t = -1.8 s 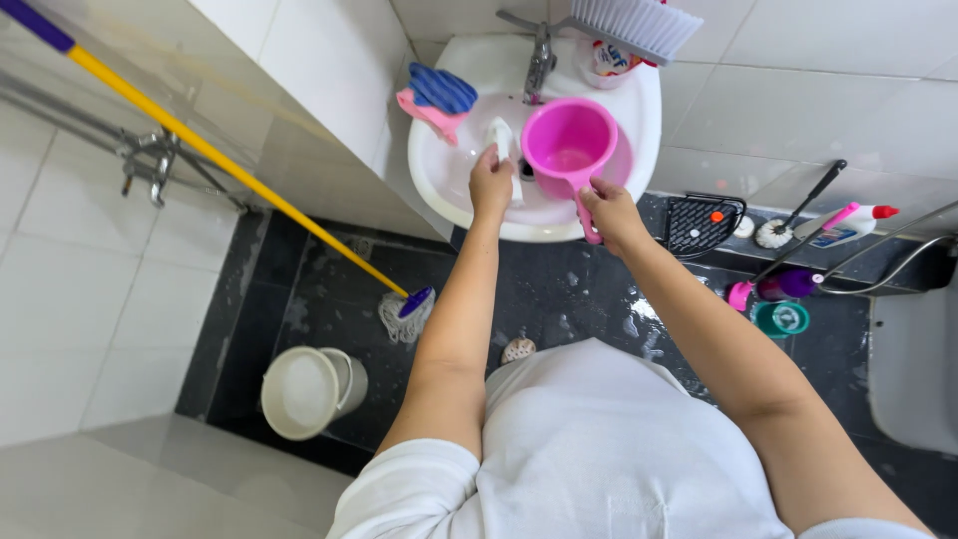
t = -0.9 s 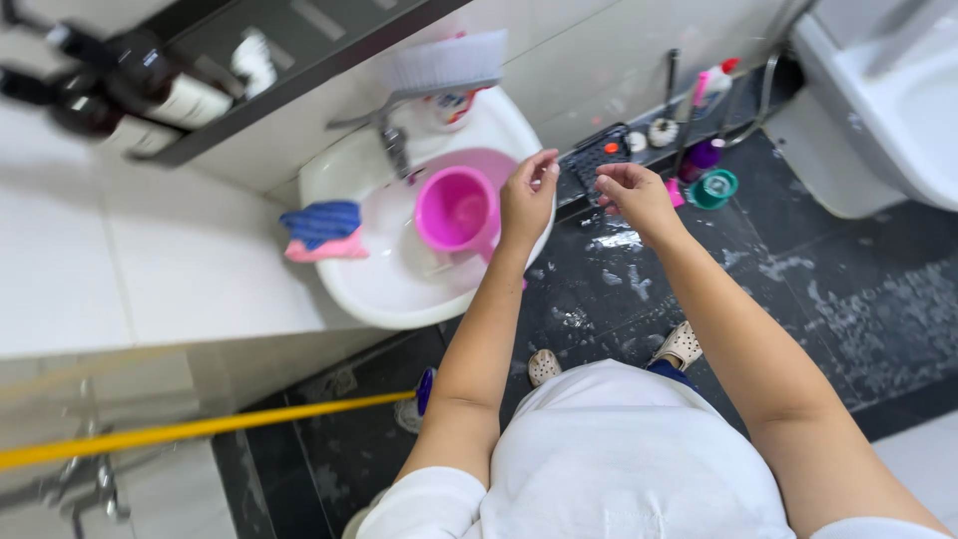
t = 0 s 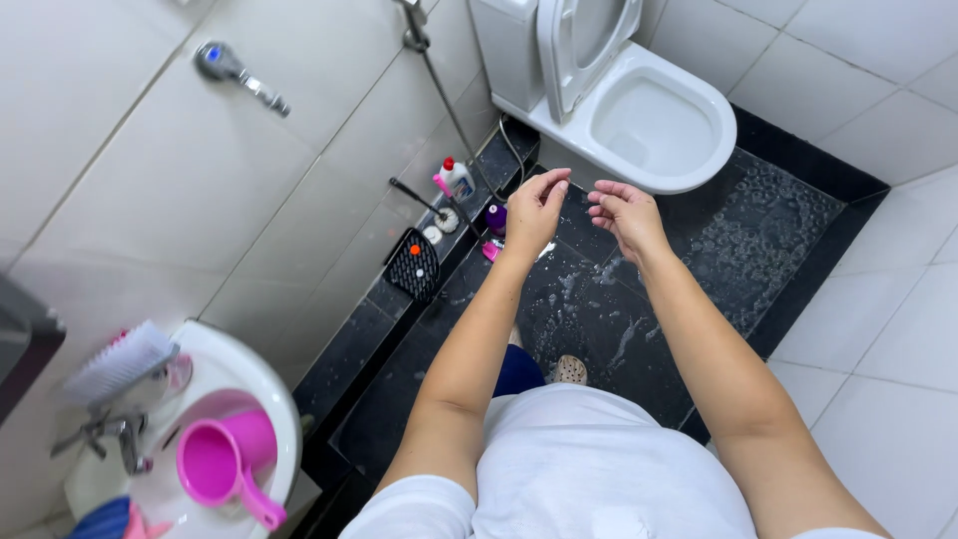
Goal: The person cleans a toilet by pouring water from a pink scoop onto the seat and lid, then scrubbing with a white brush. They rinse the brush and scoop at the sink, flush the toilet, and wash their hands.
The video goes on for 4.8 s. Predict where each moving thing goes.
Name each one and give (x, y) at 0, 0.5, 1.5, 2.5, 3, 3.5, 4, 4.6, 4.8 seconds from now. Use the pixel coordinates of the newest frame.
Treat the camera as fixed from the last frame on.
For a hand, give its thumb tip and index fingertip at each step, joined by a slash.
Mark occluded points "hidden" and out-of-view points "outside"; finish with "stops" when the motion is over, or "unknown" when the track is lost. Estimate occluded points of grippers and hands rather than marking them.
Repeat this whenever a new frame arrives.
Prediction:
left hand: (564, 183)/(566, 170) (661, 31)/(663, 27) outside outside (701, 55)/(704, 54) (678, 92)/(681, 91) (679, 93)/(684, 92) stops
right hand: (600, 196)/(596, 186) (669, 74)/(664, 59) outside (681, 27)/(682, 15) (742, 122)/(744, 117) (763, 137)/(766, 134) (763, 133)/(764, 129) (763, 125)/(762, 121) (767, 120)/(764, 116)

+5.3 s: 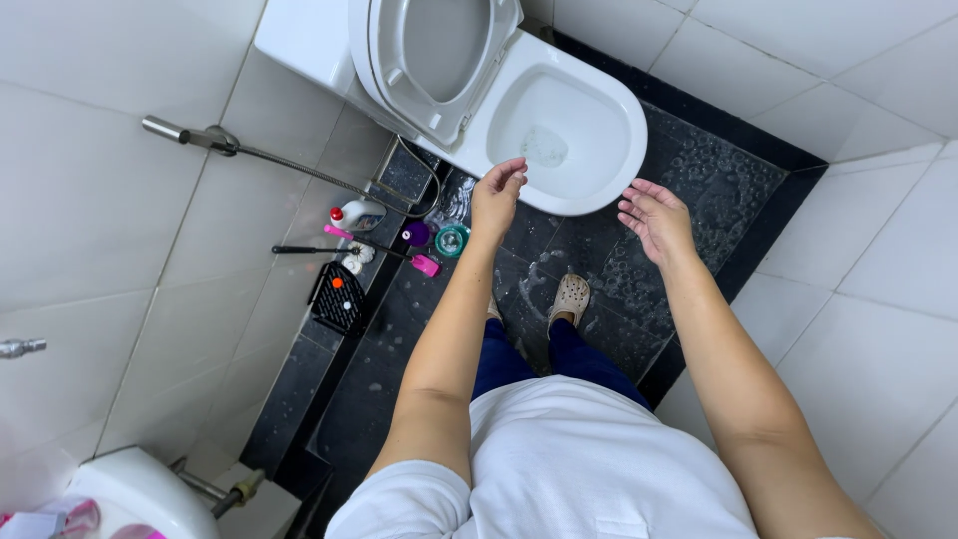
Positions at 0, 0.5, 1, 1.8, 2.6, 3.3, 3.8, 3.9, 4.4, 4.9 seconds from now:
pink plastic water scoop: (135, 533) (135, 533) (135, 533) (135, 533) (135, 533) (135, 533) (135, 533) (135, 533) (135, 533) outside
left hand: (521, 174)/(524, 160) (531, 172)/(535, 159) (512, 180)/(517, 163) (341, 291)/(345, 267) (248, 368)/(247, 345) (181, 484)/(167, 475) outside outside outside outside
right hand: (635, 192)/(634, 181) (647, 184)/(646, 173) (628, 183)/(623, 168) (456, 268)/(455, 247) (337, 339)/(327, 320) (198, 413)/(190, 406) outside/(152, 538) outside outside outside

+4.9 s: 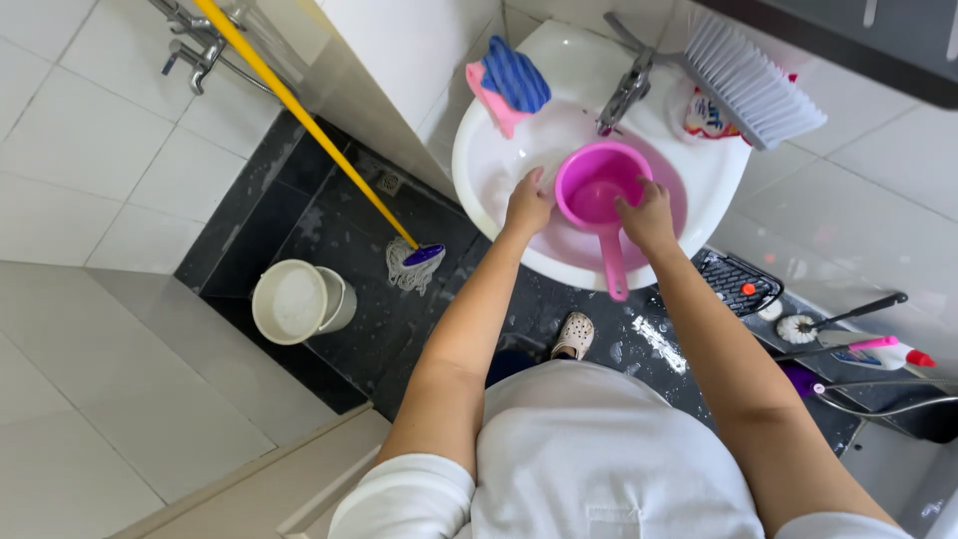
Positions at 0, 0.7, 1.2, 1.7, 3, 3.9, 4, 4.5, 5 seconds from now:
pink plastic water scoop: (603, 195) (588, 162) stops
white scrub brush: (565, 163) (591, 86) (573, 49) (578, 57) stops
blue striped cloth: (513, 75) (513, 75) (513, 75) (513, 75) (576, 115) (729, 186) (729, 186) (708, 165) (708, 165)
pink cloth: (494, 102) (494, 102) (494, 102) (494, 102) (494, 102) (494, 102) (494, 102) (494, 102) (490, 74)
left hand: (543, 190)/(541, 165) (575, 87)/(579, 70) (576, 74)/(580, 50) (616, 160)/(619, 167) (560, 58)/(565, 48) (693, 203)/(723, 195) (686, 206)/(713, 199) (569, 135)/(566, 122) (503, 82)/(508, 83)
right hand: (618, 196)/(640, 174) (629, 152)/(629, 134) (639, 80)/(644, 78) (609, 184)/(608, 172) (594, 150)/(586, 148) (732, 210)/(749, 191) (709, 221)/(724, 193) (610, 177)/(612, 153) (563, 189)/(570, 193)

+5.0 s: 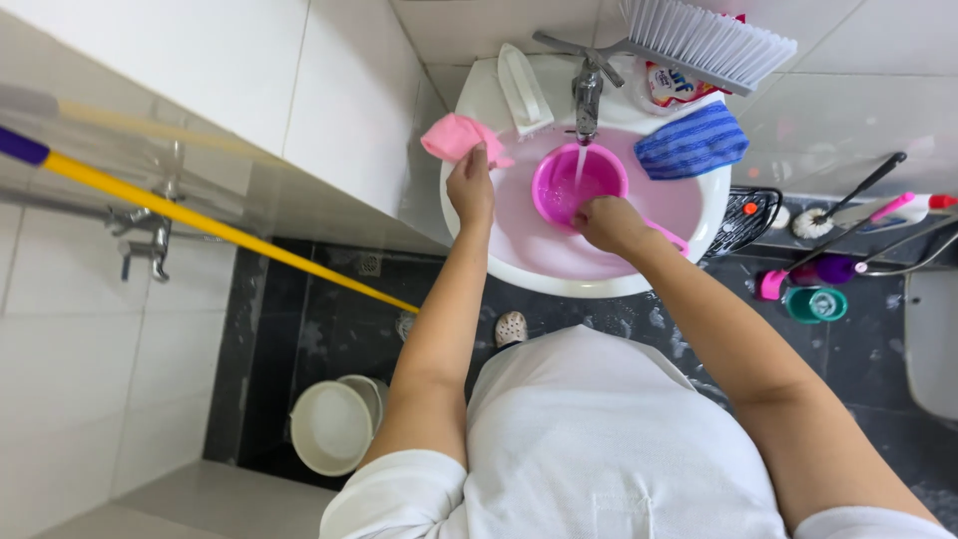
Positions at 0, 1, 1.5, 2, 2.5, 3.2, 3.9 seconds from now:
pink cloth: (461, 141) (577, 183) (575, 216) (586, 198) (602, 172) (578, 218) hidden
left hand: (480, 146)/(482, 144) (562, 167)/(566, 157) (581, 181)/(584, 187) (587, 178)/(595, 179) (590, 161)/(594, 148) (592, 167)/(589, 175) (599, 179)/(601, 182)
right hand: (575, 221)/(583, 222) (604, 186)/(605, 174) (566, 208)/(579, 190) (573, 206)/(573, 201) (626, 172)/(617, 162) (572, 203)/(572, 197) (574, 210)/(579, 194)

